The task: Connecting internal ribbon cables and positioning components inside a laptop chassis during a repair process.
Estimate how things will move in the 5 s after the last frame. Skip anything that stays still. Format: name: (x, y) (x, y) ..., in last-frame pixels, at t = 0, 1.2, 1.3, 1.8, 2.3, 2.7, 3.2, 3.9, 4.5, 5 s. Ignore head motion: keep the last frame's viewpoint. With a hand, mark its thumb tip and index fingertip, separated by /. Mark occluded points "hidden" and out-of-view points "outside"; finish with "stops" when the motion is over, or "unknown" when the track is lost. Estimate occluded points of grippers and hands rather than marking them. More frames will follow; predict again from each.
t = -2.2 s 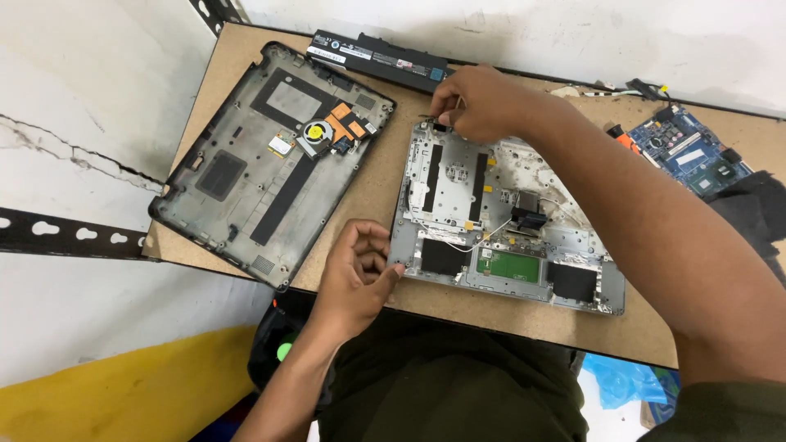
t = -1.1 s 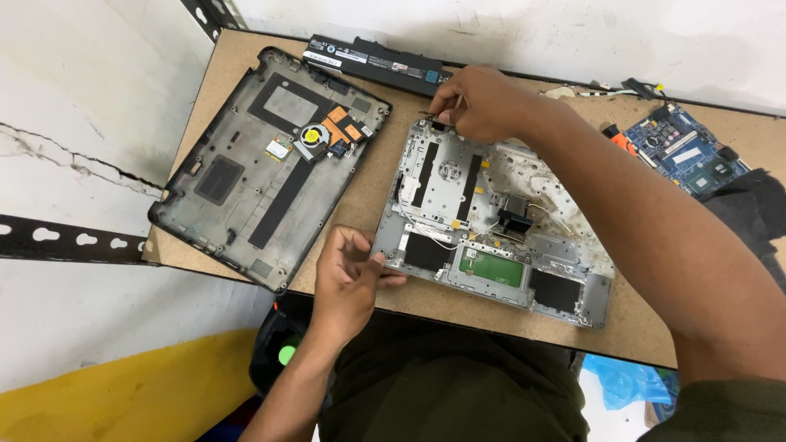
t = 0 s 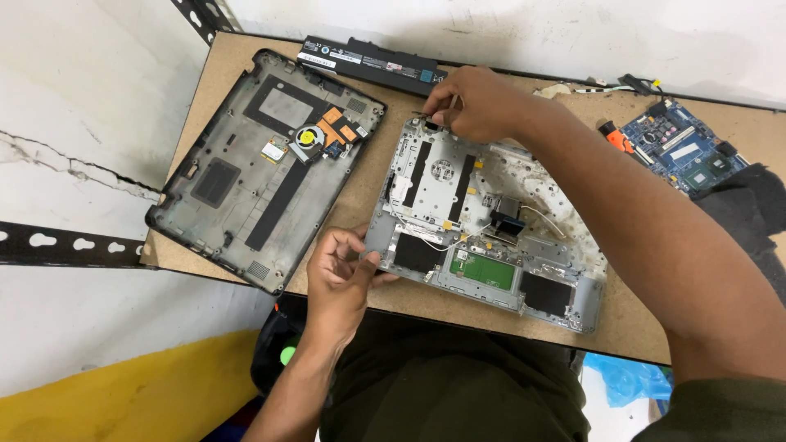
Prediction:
left hand: (377, 254)/(362, 253) (423, 288)/(392, 227) (426, 288)/(394, 227) (424, 287)/(396, 228) (422, 285)/(396, 228) (424, 285)/(396, 226) (424, 284)/(395, 227) stops
right hand: (439, 120)/(424, 120) (452, 129)/(432, 129) (451, 128)/(439, 132) (445, 126)/(432, 132) (443, 124)/(439, 132) (433, 140)/(435, 124) (436, 141)/(438, 129) (437, 132)/(439, 139) (435, 123)/(444, 135) (452, 140)/(422, 117)

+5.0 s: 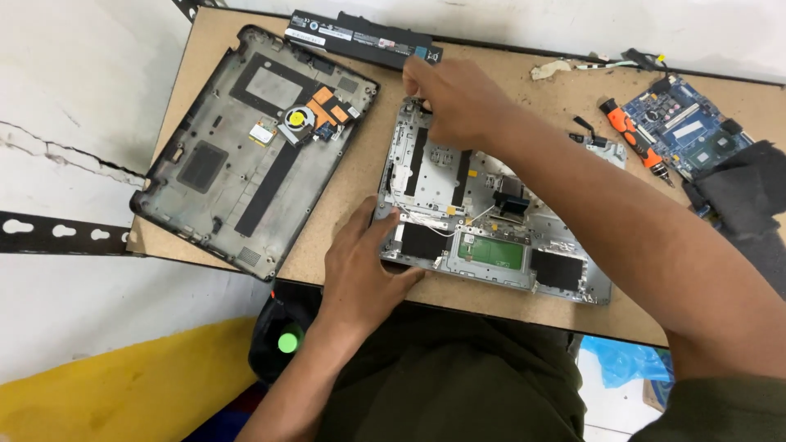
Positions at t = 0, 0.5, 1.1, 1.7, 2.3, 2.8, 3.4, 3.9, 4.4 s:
silver laptop chassis with green touchpad board: (497, 203) (495, 202) (495, 199) (497, 193) (500, 196) (501, 195) (504, 196) (506, 195) (515, 191)
left hand: (425, 269)/(395, 212) (424, 268)/(398, 211) (430, 272)/(399, 212) (429, 271)/(396, 201) (423, 272)/(394, 243) (410, 265)/(393, 238) (410, 266)/(390, 231) (395, 249)/(400, 230) (401, 242)/(399, 221)
right hand: (447, 120)/(415, 96) (448, 110)/(424, 92) (433, 97)/(435, 114) (424, 91)/(425, 106) (420, 88)/(432, 102) (424, 96)/(429, 105) (427, 107)/(431, 110) stops

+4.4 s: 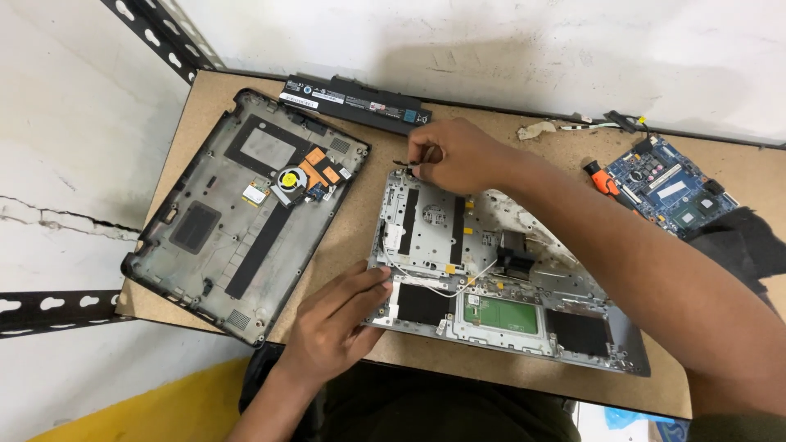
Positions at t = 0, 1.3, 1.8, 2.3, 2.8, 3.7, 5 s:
left hand: (389, 312)/(387, 291) (423, 341)/(409, 298) (424, 336)/(411, 279) (425, 337)/(410, 278) (424, 340)/(412, 272) (437, 343)/(433, 260) (446, 347)/(434, 279)
right hand: (417, 170)/(419, 176) (461, 184)/(459, 185) (464, 196)/(458, 179) (465, 203)/(463, 178) (466, 208)/(462, 181) (520, 210)/(518, 182) (519, 210)/(523, 206)

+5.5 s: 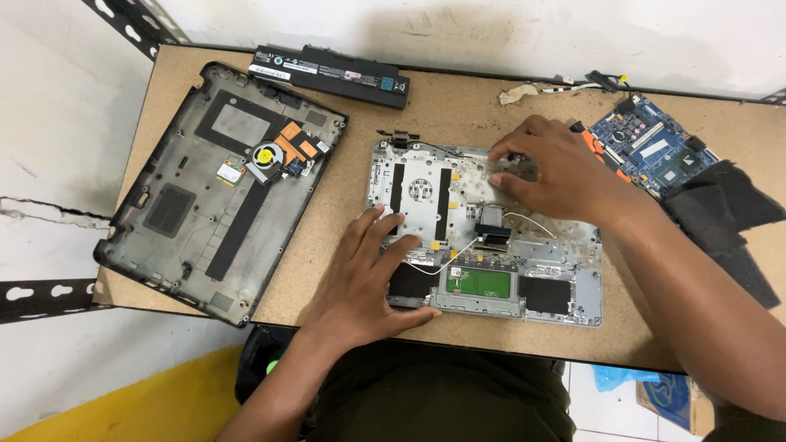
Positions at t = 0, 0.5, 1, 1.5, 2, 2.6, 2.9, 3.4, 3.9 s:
right hand: (495, 177)/(490, 166) (494, 169)/(490, 168) (492, 159)/(495, 161) (604, 250)/(603, 239) (582, 291)/(591, 260) (597, 278)/(595, 265) (588, 277)/(597, 245) (590, 271)/(596, 255) (603, 254)/(597, 255)

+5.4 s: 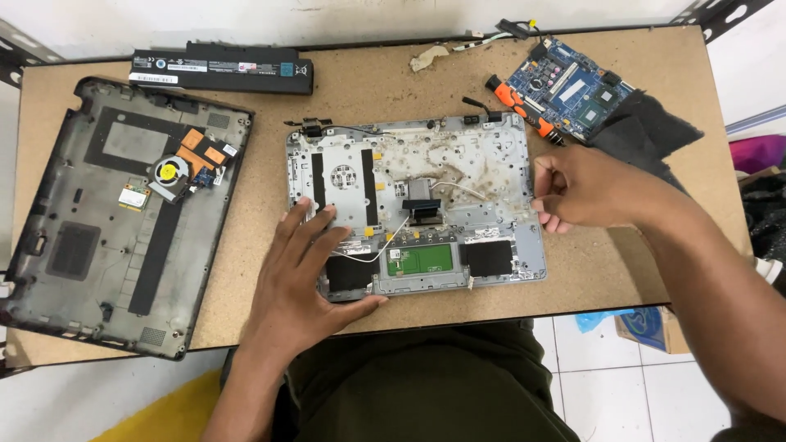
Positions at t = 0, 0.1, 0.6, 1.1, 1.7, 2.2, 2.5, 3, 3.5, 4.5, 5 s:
left hand: (383, 299)/(350, 235) (383, 299)/(350, 235) (383, 298)/(350, 235) (336, 277)/(302, 242) (374, 293)/(329, 236) (386, 294)/(329, 235) (393, 296)/(327, 236) (395, 291)/(331, 233) (383, 293)/(332, 240) (373, 292)/(324, 238) (378, 302)/(329, 240)
right hand: (546, 204)/(544, 211) (546, 207)/(546, 211) (553, 214)/(551, 204) (558, 207)/(546, 209) (549, 207)/(551, 215) (552, 210)/(552, 213) (551, 206)/(551, 210) (466, 188)/(469, 171) (368, 239)/(331, 224) (349, 246)/(324, 230) (356, 243)/(321, 226)

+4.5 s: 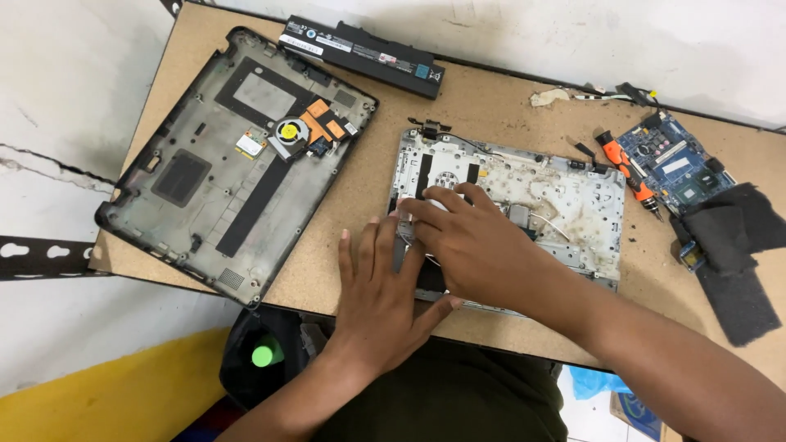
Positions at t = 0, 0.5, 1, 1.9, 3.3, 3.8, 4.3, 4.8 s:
left hand: (460, 298)/(421, 235) (464, 309)/(420, 238) (462, 313)/(425, 228) (427, 284)/(426, 238) (449, 260)/(424, 228) (470, 231)/(444, 205) (491, 209)/(488, 179) (505, 211)/(502, 180)
right hand: (438, 248)/(415, 226) (445, 247)/(415, 222) (439, 245)/(412, 229) (436, 243)/(415, 229) (584, 249)/(590, 200) (582, 243)/(586, 208) (580, 245)/(588, 198) (577, 223)/(576, 189)

